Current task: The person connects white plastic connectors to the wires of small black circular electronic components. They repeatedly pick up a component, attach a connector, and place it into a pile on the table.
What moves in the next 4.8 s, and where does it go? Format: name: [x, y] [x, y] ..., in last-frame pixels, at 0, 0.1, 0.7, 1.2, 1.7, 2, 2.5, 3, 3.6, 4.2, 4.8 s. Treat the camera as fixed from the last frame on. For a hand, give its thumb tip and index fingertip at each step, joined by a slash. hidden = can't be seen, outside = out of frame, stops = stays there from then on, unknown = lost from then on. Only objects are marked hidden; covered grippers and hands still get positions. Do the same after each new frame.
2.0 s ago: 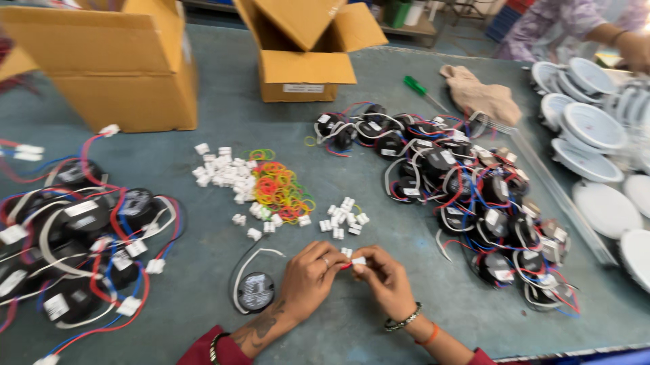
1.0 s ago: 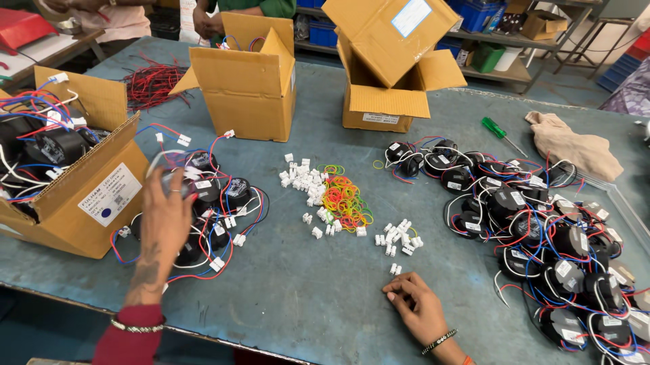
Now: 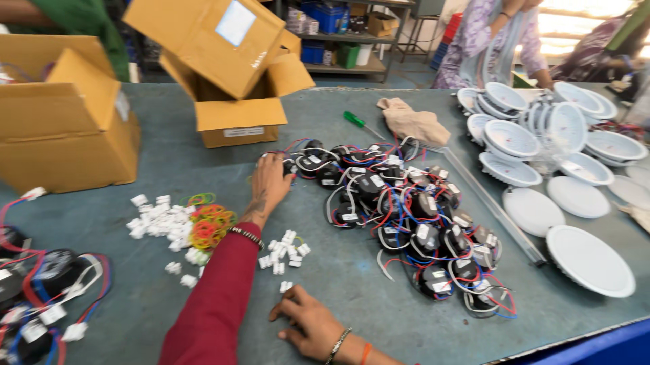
black round component with wires: [287, 167] [292, 166] [289, 244] [201, 333] [184, 337] [175, 340] stops
left hand: [293, 175]/[282, 155] [298, 176]/[288, 157] [293, 254]/[289, 227] [210, 331]/[220, 302] [241, 319]/[249, 287] [293, 307]/[290, 307] [287, 296]/[291, 292] [290, 292]/[292, 291] [289, 292]/[293, 294] [287, 287]/[294, 290] [276, 308]/[280, 281]
right hand: [283, 336]/[274, 318] [284, 336]/[274, 317] [311, 271]/[328, 231] [295, 319]/[291, 327] [300, 309]/[290, 305] [305, 305]/[306, 286] [305, 285]/[291, 273] [312, 285]/[304, 275] [305, 291]/[301, 277] [303, 290]/[298, 276] [280, 316]/[283, 297]

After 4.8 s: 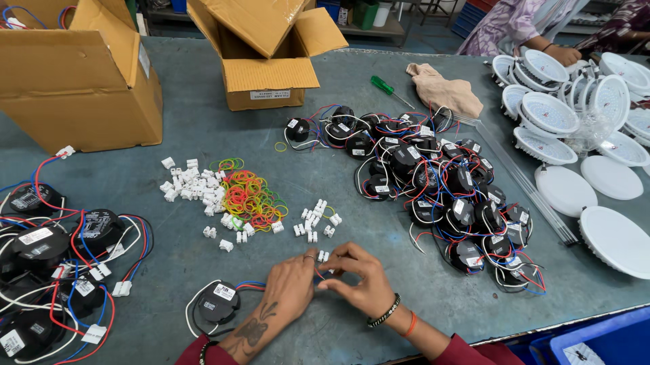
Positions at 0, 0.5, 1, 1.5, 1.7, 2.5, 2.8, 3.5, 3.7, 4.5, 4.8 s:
black round component with wires: [218, 303] [218, 303] [218, 303] [218, 303] [218, 303] [193, 310] outside hidden hidden hidden hidden
white plastic connector: [338, 258] [336, 260] [339, 258] [341, 260] [340, 259] [197, 346] [3, 286] hidden hidden hidden hidden
black round component with wires: [298, 129] [298, 129] [298, 129] [298, 129] [298, 129] [298, 129] [298, 129] [298, 129] [298, 129] [310, 165] [363, 233]
left hand: [308, 277]/[311, 251] [319, 257]/[323, 252] [317, 256]/[320, 253] [320, 259]/[323, 256] [321, 258]/[324, 254] [211, 311]/[207, 290] [10, 259]/outside [296, 159]/[301, 139] [301, 154]/[306, 147] [337, 63]/[340, 84] [355, 131]/[366, 151]
right hand: [321, 286]/[322, 268] [339, 257]/[331, 255] [343, 258]/[334, 252] [340, 264]/[334, 256] [337, 262]/[331, 256] [323, 297]/[312, 281] [322, 301]/[315, 294] [324, 294]/[319, 291] [321, 292]/[319, 290] [342, 256]/[350, 226] [338, 273]/[373, 215]

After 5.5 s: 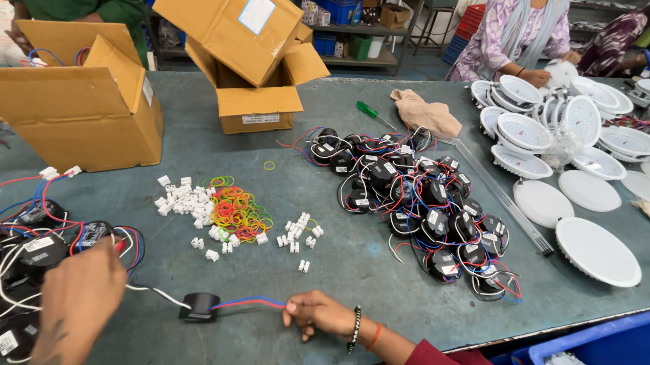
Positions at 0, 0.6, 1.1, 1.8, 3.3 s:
white plastic connector: [304, 266] [304, 266] [304, 266] hidden [325, 270]
left hand: [117, 249]/[108, 251] [291, 303]/[305, 280] [286, 268]/[285, 267] [287, 269]/[283, 269] [310, 271]/[315, 269]
right hand: [289, 305]/[290, 325] [307, 285]/[305, 293] [304, 275]/[297, 256] [307, 273]/[307, 272] [323, 265]/[321, 265]

